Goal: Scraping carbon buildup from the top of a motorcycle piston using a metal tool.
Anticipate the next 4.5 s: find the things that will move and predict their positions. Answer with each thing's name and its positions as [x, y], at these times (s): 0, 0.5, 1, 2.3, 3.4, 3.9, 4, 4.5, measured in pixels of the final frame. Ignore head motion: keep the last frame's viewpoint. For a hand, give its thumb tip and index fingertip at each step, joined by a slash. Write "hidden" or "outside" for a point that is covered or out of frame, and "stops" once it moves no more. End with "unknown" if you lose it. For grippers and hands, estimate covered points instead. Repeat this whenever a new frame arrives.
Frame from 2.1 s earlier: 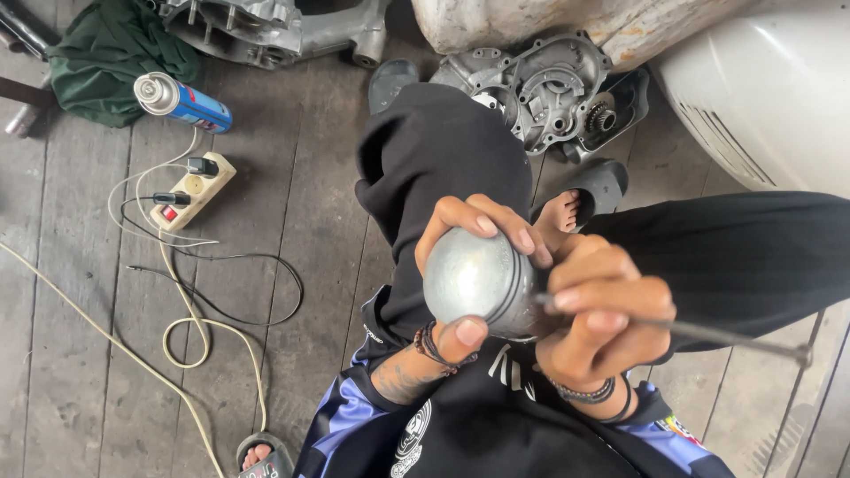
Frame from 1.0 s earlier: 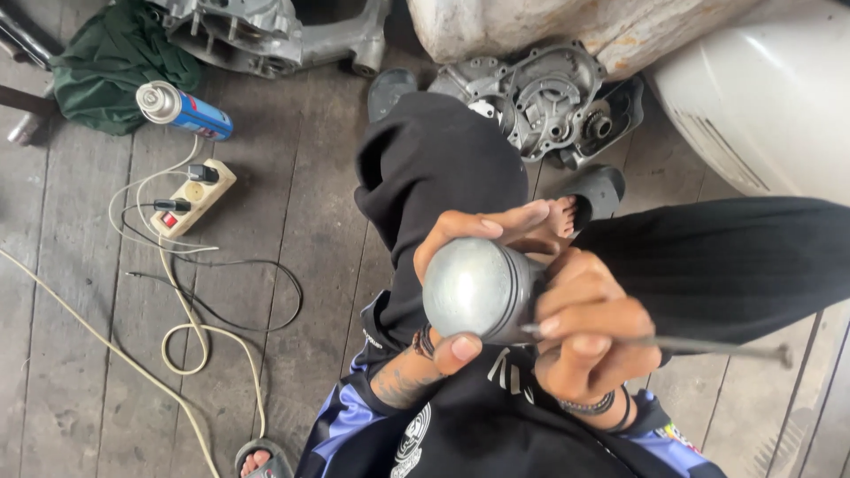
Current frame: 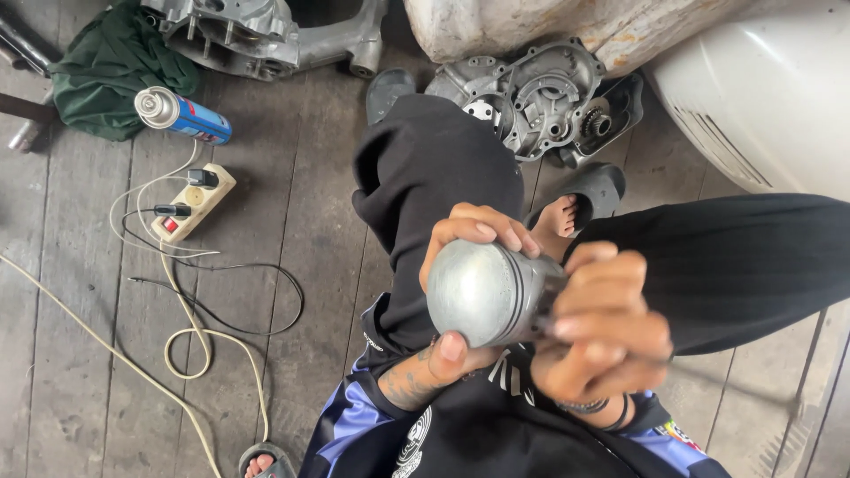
silver motorcycle piston: [489, 293] [492, 291] [494, 294] [489, 299] [589, 276] [511, 286] [497, 279] [517, 304]
long nail-like metal scraper: [671, 366] [676, 352] [677, 311] [618, 277] [684, 282] [630, 297] [654, 307] [704, 373]
left hand: [462, 338]/[490, 239] [469, 335]/[497, 239] [478, 340]/[496, 243] [425, 318]/[490, 240] [585, 373]/[546, 179] [483, 335]/[516, 221] [470, 317]/[496, 214] [506, 351]/[537, 234]
right hand: [590, 319]/[581, 325] [597, 313]/[588, 316] [613, 287]/[587, 289] [606, 290]/[583, 230] [709, 290]/[661, 230] [605, 296]/[608, 241] [627, 291]/[623, 251] [662, 363]/[602, 337]

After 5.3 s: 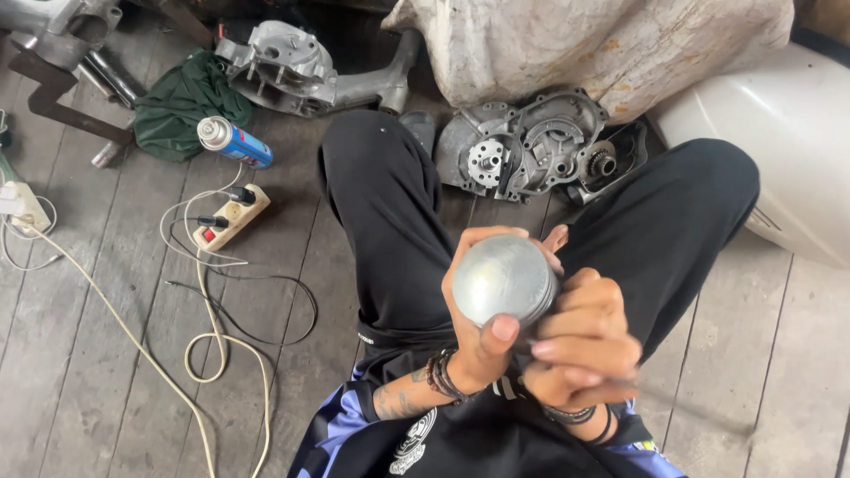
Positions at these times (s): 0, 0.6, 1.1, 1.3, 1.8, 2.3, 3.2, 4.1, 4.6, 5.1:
silver motorcycle piston: [506, 285] [492, 286] [505, 319] [505, 324] [504, 317] [504, 313] [509, 307] [508, 294] stops
long nail-like metal scraper: [637, 394] [657, 312] [684, 359] [686, 375] [675, 347] [668, 392] [663, 405] [655, 369] [645, 393] [657, 372]
left hand: [517, 318]/[521, 234] [464, 318]/[508, 242] [483, 349]/[527, 278] [482, 359]/[531, 284] [480, 351]/[527, 277] [482, 351]/[527, 271] [491, 347]/[528, 266] [497, 328]/[531, 258] [490, 324]/[531, 258] [501, 316]/[531, 249]
right hand: [584, 342]/[555, 339] [641, 315]/[607, 301] [652, 358]/[617, 338] [646, 375]/[614, 353] [630, 336]/[609, 326] [620, 380]/[593, 361] [609, 385]/[590, 363] [605, 361]/[586, 343] [587, 364]/[572, 353] [618, 348]/[596, 334]

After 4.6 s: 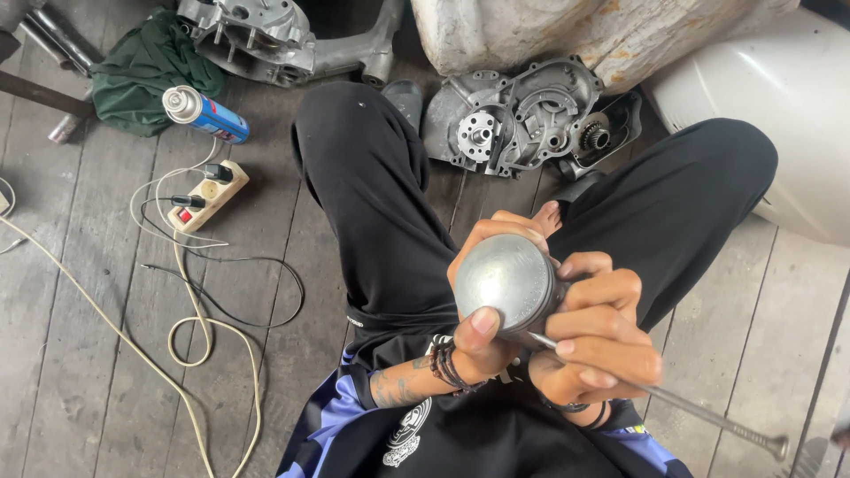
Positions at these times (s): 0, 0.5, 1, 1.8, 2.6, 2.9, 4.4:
silver motorcycle piston: [509, 287] [510, 281] [520, 273] [521, 302] [500, 261] [495, 266] [463, 254]
long nail-like metal scraper: [656, 390] [669, 368] [675, 362] [707, 335] [648, 283] [650, 303] [708, 460]
left hand: [493, 321]/[534, 248] [503, 311]/[534, 237] [535, 300]/[541, 222] [525, 344]/[542, 251] [455, 254]/[520, 183] [456, 252]/[522, 197] [403, 243]/[491, 168]
right hand: [595, 360]/[578, 347] [629, 344]/[603, 328] [630, 333]/[605, 324] [674, 322]/[633, 314] [662, 325]/[623, 243] [695, 312]/[650, 276] [655, 458]/[680, 470]

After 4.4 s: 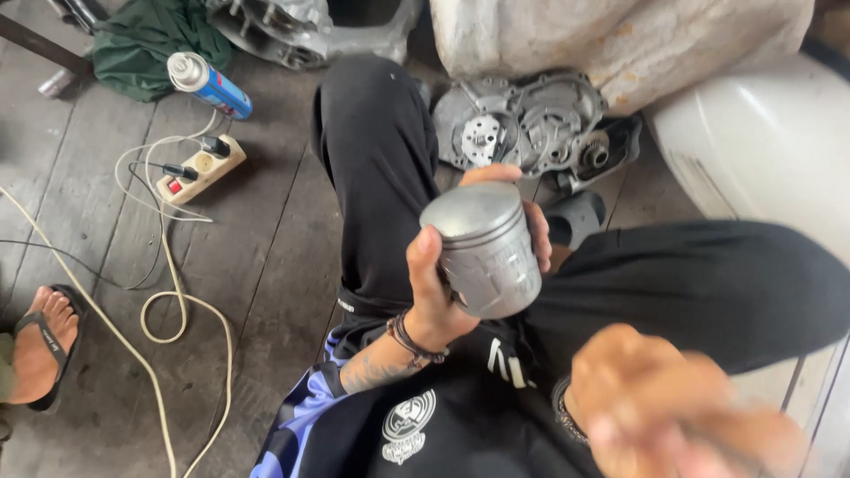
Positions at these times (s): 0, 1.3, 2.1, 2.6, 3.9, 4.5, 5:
silver motorcycle piston: [482, 250] [449, 240] [485, 223] [486, 223] [411, 244] [402, 259] [406, 254]
long nail-like metal scraper: [724, 449] [580, 264] [627, 281] [622, 297] [534, 310] [553, 308] [562, 322]
left hand: [428, 231]/[515, 172] [418, 239]/[475, 165] [474, 226]/[502, 155] [479, 224]/[502, 154] [420, 271]/[392, 170] [396, 288]/[406, 175] [409, 281]/[406, 175]
right hand: [673, 448]/[698, 458] [552, 293]/[572, 225] [614, 267]/[607, 253] [571, 267]/[576, 263] [492, 321]/[507, 273] [511, 309]/[513, 285] [517, 313]/[516, 289]

